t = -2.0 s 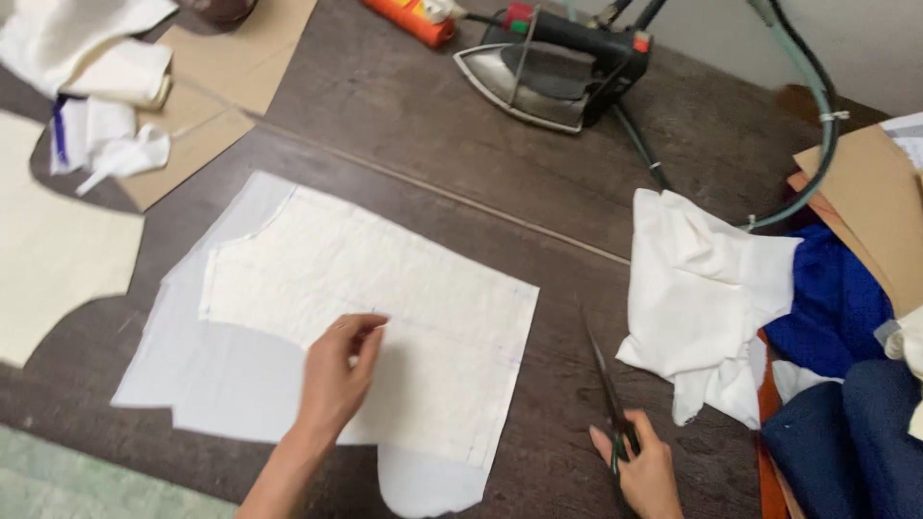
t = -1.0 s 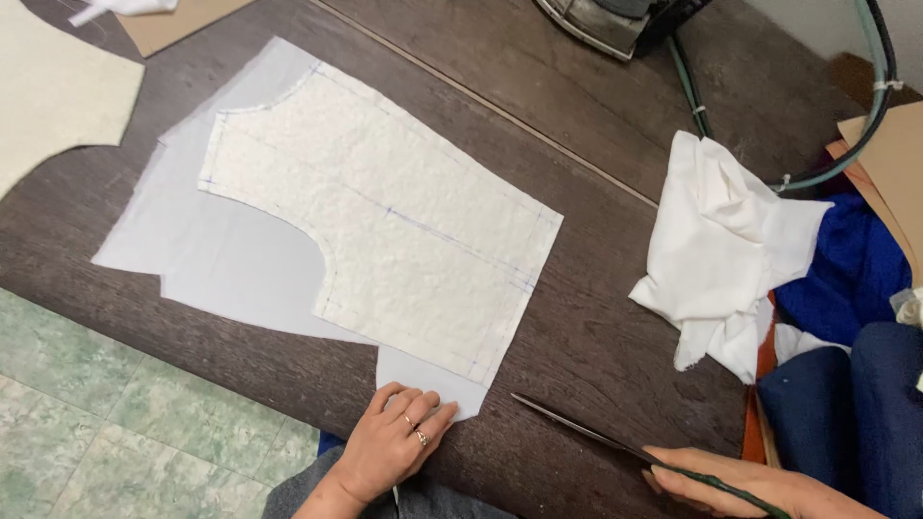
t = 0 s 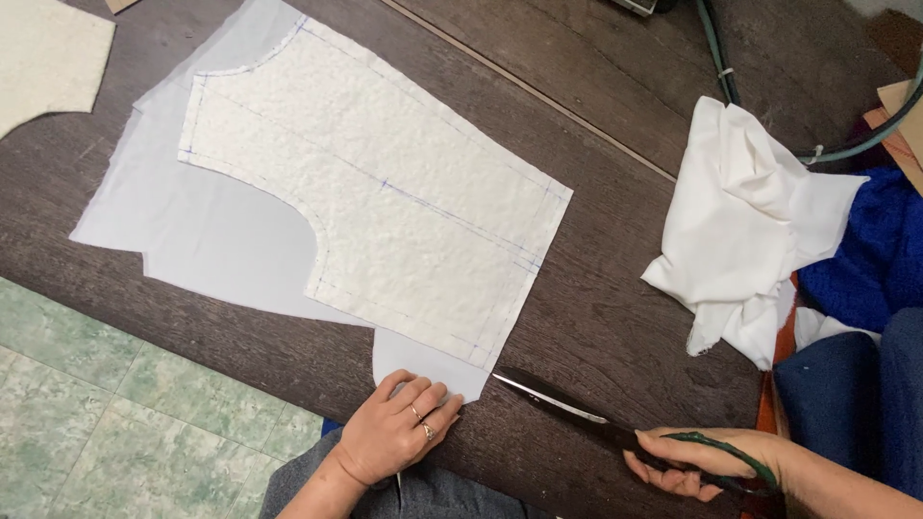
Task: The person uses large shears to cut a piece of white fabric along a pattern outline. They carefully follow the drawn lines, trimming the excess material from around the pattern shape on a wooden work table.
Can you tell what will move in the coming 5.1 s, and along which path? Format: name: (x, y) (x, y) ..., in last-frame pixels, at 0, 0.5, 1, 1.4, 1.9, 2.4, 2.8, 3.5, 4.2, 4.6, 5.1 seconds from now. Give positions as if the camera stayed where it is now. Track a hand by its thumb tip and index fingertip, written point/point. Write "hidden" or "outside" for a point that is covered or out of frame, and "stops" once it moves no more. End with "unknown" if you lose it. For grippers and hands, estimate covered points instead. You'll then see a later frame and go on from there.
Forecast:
large green-handled shears: (623, 435) (621, 435) (618, 431) (605, 426) (592, 422) (590, 423) (579, 416) (566, 411) (553, 405) (543, 403) (530, 396)
left hand: (458, 413)/(459, 398) (471, 431)/(465, 411) stops
right hand: (632, 439)/(643, 483) (631, 442)/(639, 484) (633, 453)/(648, 470) (620, 449)/(603, 425) (607, 441)/(596, 414) (593, 443)/(611, 452) (590, 437)/(586, 439) (572, 432)/(565, 436) (557, 426)/(560, 425) (543, 422)/(576, 434) (529, 416)/(555, 426)

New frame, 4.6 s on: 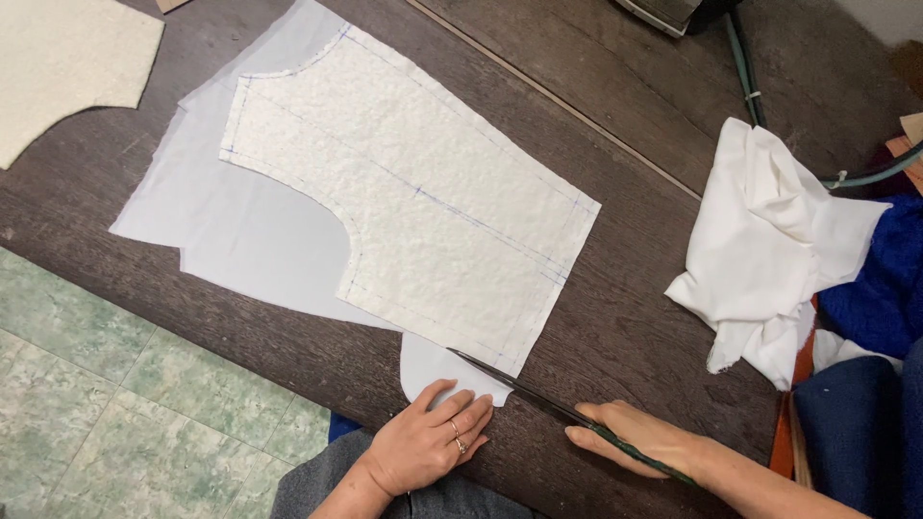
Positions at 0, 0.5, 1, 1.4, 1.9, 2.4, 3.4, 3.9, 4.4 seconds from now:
large green-handled shears: (565, 412) (552, 405) (538, 395) (534, 395) (521, 388) (517, 387) (510, 379) (497, 372) (498, 371)
left hand: (492, 434)/(493, 410) (492, 433)/(491, 409) (490, 433)/(489, 408) (488, 434)/(487, 407) (412, 362)/(332, 301) (412, 360)/(334, 301) (411, 359)/(331, 300) (412, 358)/(331, 300) (375, 337)/(362, 322)
right hand: (565, 431)/(597, 445) (553, 425)/(576, 436) (540, 418)/(564, 429) (535, 418)/(564, 428) (520, 410)/(547, 423) (520, 406)/(555, 420) (510, 398)/(549, 407) (498, 391)/(527, 407) (498, 392)/(532, 407)

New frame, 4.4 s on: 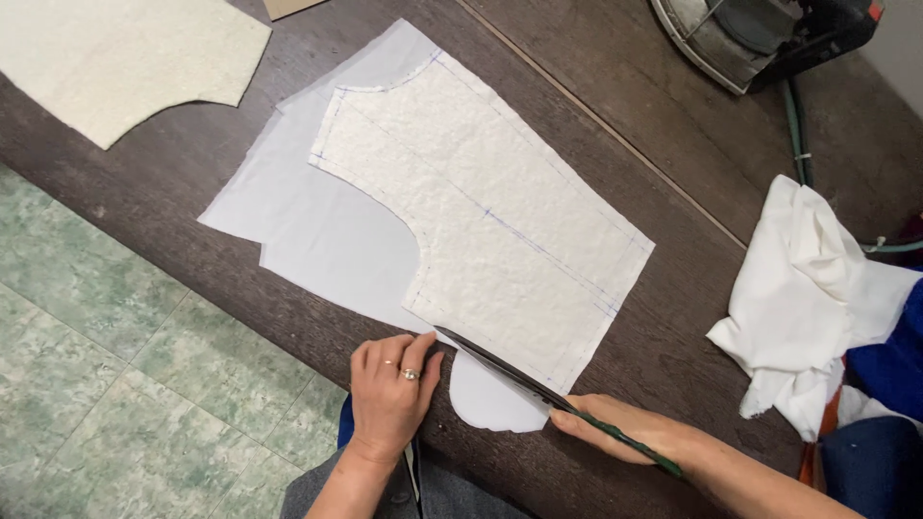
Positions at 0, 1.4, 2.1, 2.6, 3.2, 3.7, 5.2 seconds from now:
large green-handled shears: (551, 396) (529, 381) (516, 377) (528, 383) (621, 373) (594, 334) (370, 479)
thin white fabric piece: (342, 242) (340, 242) (339, 242) (340, 242) (343, 252) (326, 241) (301, 213)
left hand: (440, 351)/(430, 336) (443, 343)/(439, 339) (443, 344)/(438, 341) (440, 344)/(436, 342) (448, 378)/(444, 371) (269, 272)/(262, 261) (354, 299)/(343, 286)
right hand: (553, 417)/(581, 435) (529, 398)/(558, 415) (512, 394)/(546, 409) (532, 403)/(558, 418) (625, 391)/(625, 420) (584, 347)/(582, 375) (395, 496)/(326, 516)

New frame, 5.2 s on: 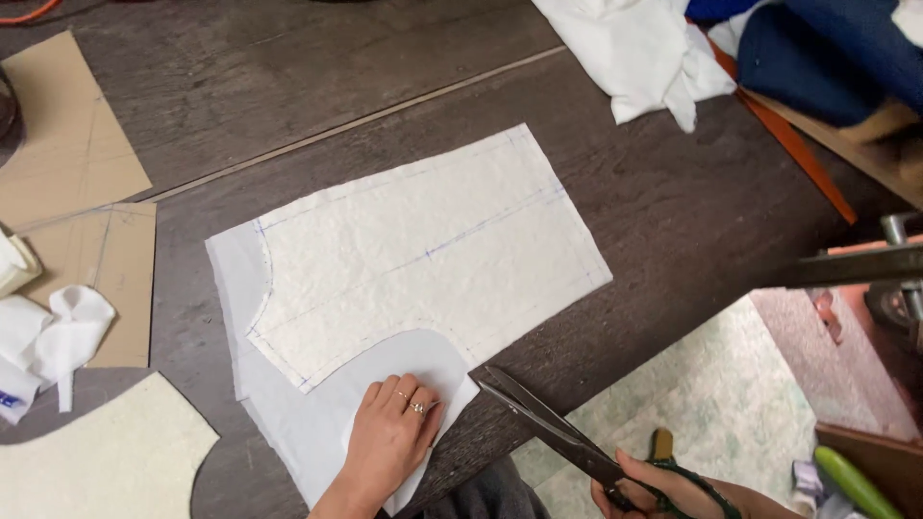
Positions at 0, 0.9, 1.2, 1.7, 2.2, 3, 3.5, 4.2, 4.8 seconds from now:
large green-handled shears: (591, 458) (562, 478) (550, 472) (539, 469) (535, 466) (538, 452) (541, 439) (547, 444) (548, 411)
right hand: (614, 445)/(603, 507) (587, 480)/outside (564, 483)/outside outside/(535, 467) outside/(535, 477) (545, 485)/(536, 454) (544, 462)/(536, 454) (557, 476)/(535, 460) (546, 421)/(581, 450)

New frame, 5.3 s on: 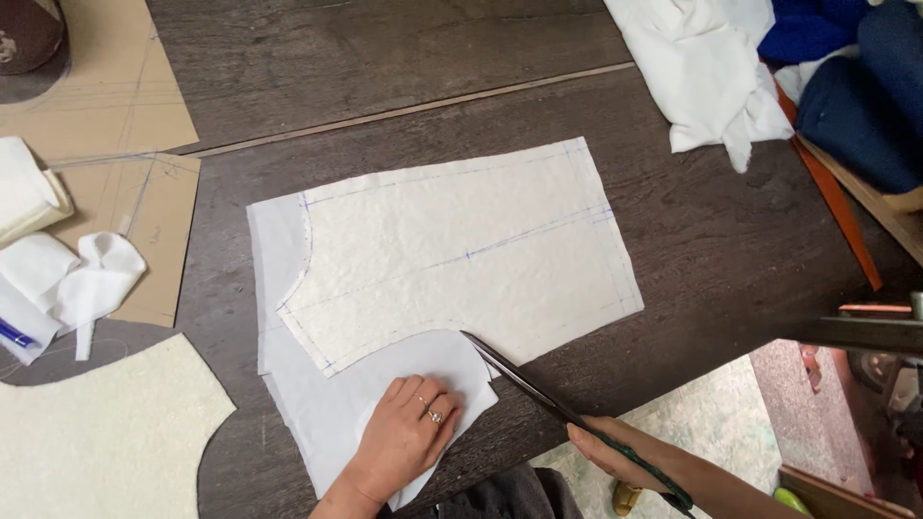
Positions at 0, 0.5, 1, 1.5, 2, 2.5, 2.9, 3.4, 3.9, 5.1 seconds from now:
large green-handled shears: (570, 415) (571, 397) (573, 385) (576, 367) (573, 350) (570, 339) (569, 331) (555, 318) (544, 313) (515, 297)
left hand: (462, 408)/(455, 400) (469, 402)/(467, 383) (465, 404)/(465, 384) (468, 401)/(467, 382) (472, 401)/(466, 383) (471, 400)/(464, 386) stops
right hand: (595, 453)/(571, 439) (582, 419)/(589, 430) (624, 409)/(579, 392) (574, 377)/(606, 389) (583, 348)/(597, 362) (572, 346)/(610, 358) (571, 344)/(609, 352) (558, 331)/(595, 328) (551, 329)/(584, 325) (527, 313)/(559, 293)

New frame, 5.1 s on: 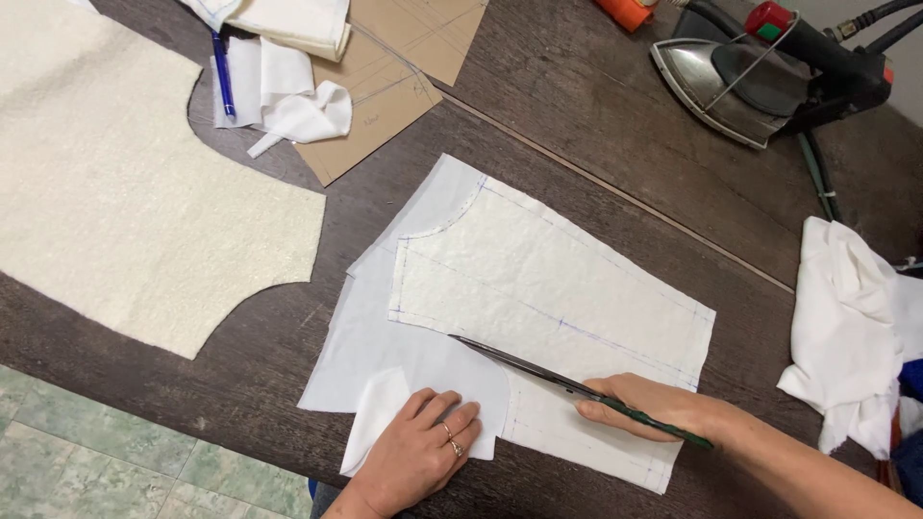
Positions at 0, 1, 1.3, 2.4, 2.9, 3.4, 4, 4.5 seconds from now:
large green-handled shears: (574, 386) (544, 370) (545, 369) (519, 354) (557, 372) (622, 401) (584, 415) (456, 463)
thin white fabric piece: (387, 363) (387, 364) (386, 365) (385, 364) (384, 366) (382, 364) (356, 350) (359, 341)
left hand: (476, 437)/(477, 424) (473, 439)/(476, 424) (473, 437)/(476, 424) (473, 438)/(476, 422) (488, 438)/(478, 424) (448, 428)/(452, 412) (422, 397)/(378, 376) (380, 381)/(358, 387)
right hand: (577, 408)/(613, 415) (549, 392)/(583, 398) (546, 391)/(583, 396) (521, 376)/(556, 378) (561, 400)/(598, 398) (621, 420)/(642, 450) (567, 424)/(588, 448) outside/(466, 474)

